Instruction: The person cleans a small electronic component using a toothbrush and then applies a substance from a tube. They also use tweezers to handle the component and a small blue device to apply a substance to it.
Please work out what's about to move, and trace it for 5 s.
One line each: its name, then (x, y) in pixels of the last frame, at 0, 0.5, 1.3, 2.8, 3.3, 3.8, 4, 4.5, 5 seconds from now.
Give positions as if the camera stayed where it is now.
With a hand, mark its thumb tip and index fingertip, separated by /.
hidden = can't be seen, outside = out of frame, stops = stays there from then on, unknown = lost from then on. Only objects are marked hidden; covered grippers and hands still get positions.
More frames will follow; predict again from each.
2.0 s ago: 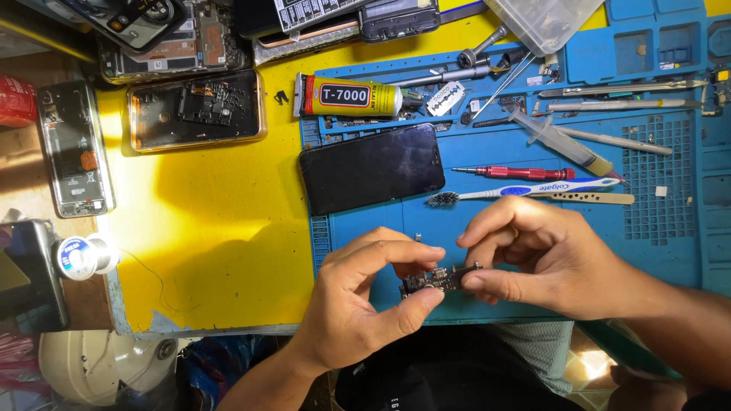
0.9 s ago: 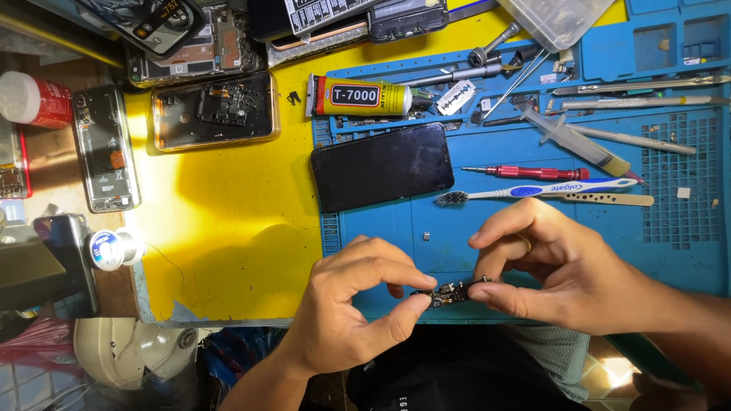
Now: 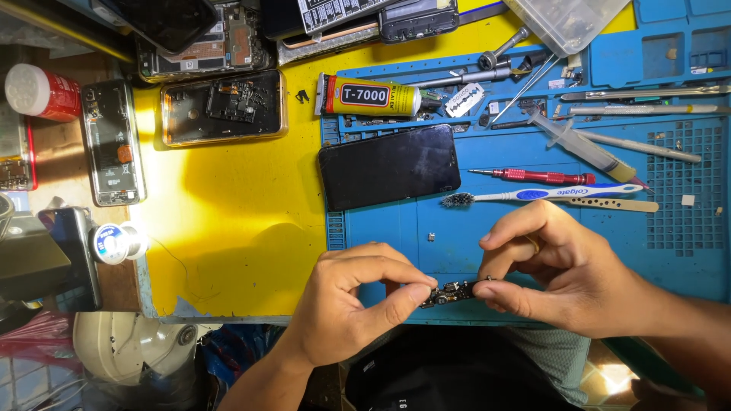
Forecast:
small black circuit board: (451, 293) (451, 286) (417, 301) (452, 270) stops
blue LCD Combo cardboard box with supplies: hidden hidden hidden outside outside outside (210, 382) (240, 308) (163, 233)
large blue end cap: hidden hidden hidden hidden hidden hidden (264, 375) (336, 321) (437, 245)
left hand: (426, 288)/(432, 285) (432, 286)/(432, 283) (405, 287)/(427, 269) outside outside outside outside/(130, 395) (245, 364)/(138, 321) (198, 277)/(97, 285)
right hand: (492, 298)/(490, 247) (487, 297)/(482, 247) (505, 248)/(498, 249) unknown

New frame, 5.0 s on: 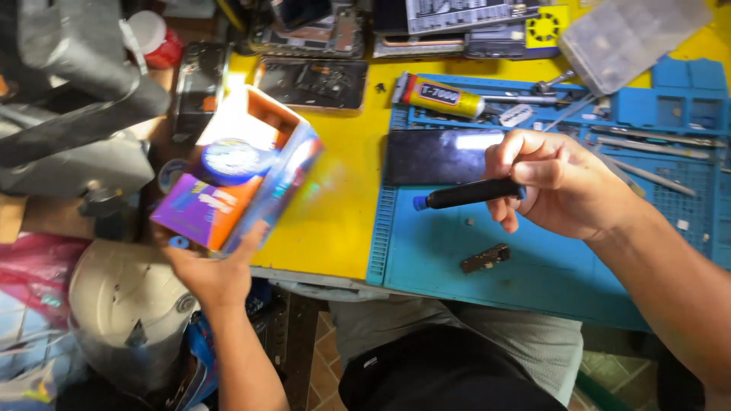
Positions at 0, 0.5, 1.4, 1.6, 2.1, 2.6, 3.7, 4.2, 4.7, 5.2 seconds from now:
blue LCD Combo cardboard box with supplies: (238, 177) (221, 161) stops
black Relife syringe tube with green and white label: (471, 193) (501, 184) (506, 135) (503, 131) (500, 128) (495, 130) (514, 142) (536, 154) (544, 163) (522, 128)
large blue end cap: (520, 191) (496, 162) (464, 123) (463, 117) (463, 114) (457, 115) (542, 127) (552, 131) (561, 136) hidden
small blue tip cap: (420, 203) (458, 186) (518, 158) (532, 152) (533, 154) (531, 155) hidden hidden hidden hidden
left hand: (258, 223)/(169, 209) (433, 235)/(424, 207) (515, 140)/(501, 102) (511, 138)/(492, 100) (516, 137)/(493, 98) (502, 137)/(470, 106) (531, 156)/(535, 132) (539, 173)/(535, 175) (546, 179)/(557, 159) (528, 139)/(508, 100)
right hand: (517, 174)/(511, 181) (530, 179)/(530, 178) (531, 156)/(512, 161) (532, 154)/(510, 165) (531, 158)/(517, 160) (530, 155)/(535, 131) (556, 152)/(559, 114) (568, 146)/(552, 125) (585, 126)/(564, 119) (532, 163)/(533, 138)

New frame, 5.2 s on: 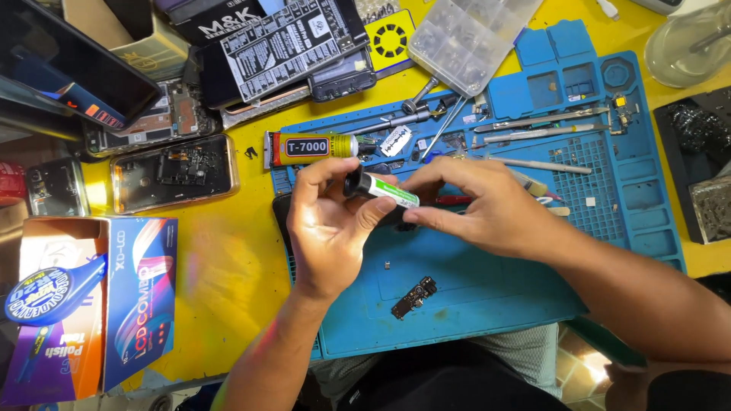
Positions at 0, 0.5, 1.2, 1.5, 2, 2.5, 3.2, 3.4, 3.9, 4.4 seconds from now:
black Relife syringe tube with green and white label: (383, 190) (384, 185) (362, 159) (363, 157) (365, 166) (386, 193) (411, 225) stops
long silver metal tweezers: (443, 128) (443, 128) (443, 128) (443, 128) (500, 123) (593, 115) (520, 186) stops
left hand: (389, 204)/(354, 168) (364, 184)/(333, 161) (345, 189)/(319, 165) (347, 189)/(321, 165) (345, 193)/(321, 167) (365, 220)/(340, 187) (387, 241)/(368, 213) stops
right hand: (407, 220)/(401, 192) (417, 204)/(415, 182) (539, 216)/(536, 201) (494, 173)/(485, 162) (464, 123)/(452, 118) (551, 146)/(572, 113) (514, 197)/(522, 178) (513, 200)/(522, 181) (506, 203)/(516, 183) (502, 203)/(519, 188)

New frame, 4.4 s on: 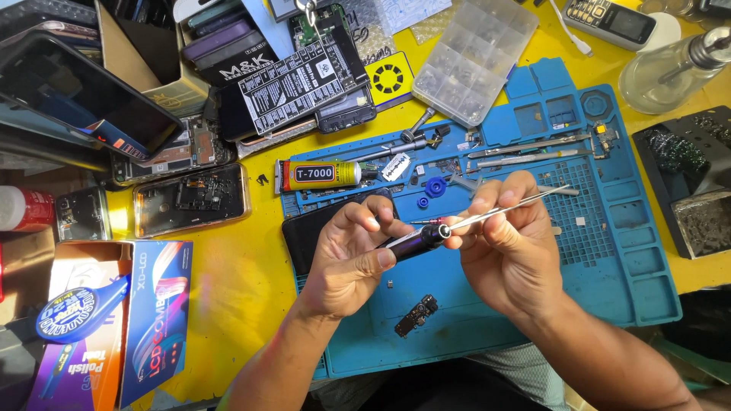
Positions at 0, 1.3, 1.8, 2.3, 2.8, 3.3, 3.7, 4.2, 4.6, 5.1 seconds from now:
small black circuit board: (416, 315) (416, 315) (416, 315) (418, 313) (419, 316) (406, 276) (399, 230) (401, 239) (402, 244) (403, 246)
black Relife syringe tube with green and white label: (413, 242) (403, 156) (397, 159) stops
long silver metal tweezers: (506, 208) (544, 225) (533, 269) (518, 287) (528, 290) (537, 253) (495, 223) (483, 240) (483, 246) (484, 247)
left hand: (391, 257)/(372, 232) (390, 160)/(394, 139) (417, 326)/(398, 303) (411, 327)/(408, 312) (415, 329)/(406, 318) (397, 282)/(403, 273) (383, 245)/(389, 228) (388, 248)/(390, 239) stops
right hand: (490, 221)/(506, 208) (517, 236)/(534, 226) (510, 280)/(515, 269) (509, 295)/(503, 287) (519, 295)/(502, 278) (544, 262)/(524, 247) (489, 229)/(494, 218) (472, 253)/(473, 242) (466, 263)/(471, 248) (466, 261)/(474, 251)

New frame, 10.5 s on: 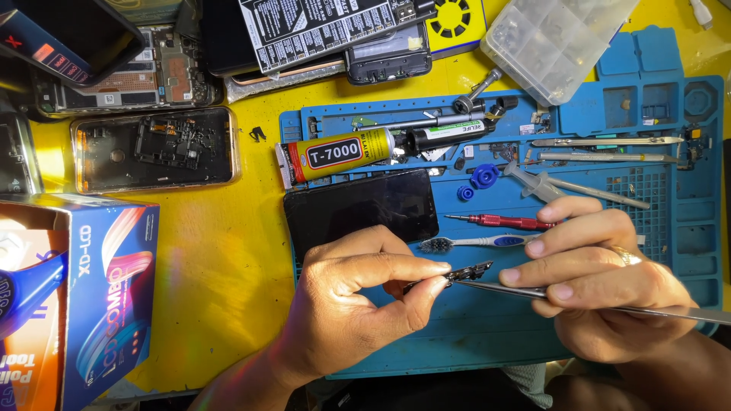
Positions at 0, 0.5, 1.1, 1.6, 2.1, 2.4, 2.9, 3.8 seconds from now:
long silver metal tweezers: (594, 301) (595, 307) (596, 311) (597, 311) (600, 311) (598, 310) (599, 311) (594, 318)
right hand: (547, 294)/(561, 298) (540, 298)/(557, 303) (536, 301)/(550, 309) (539, 305)/(553, 309) (539, 304)/(554, 309) (544, 297)/(561, 307) (543, 301)/(559, 308) (536, 305)/(553, 313)

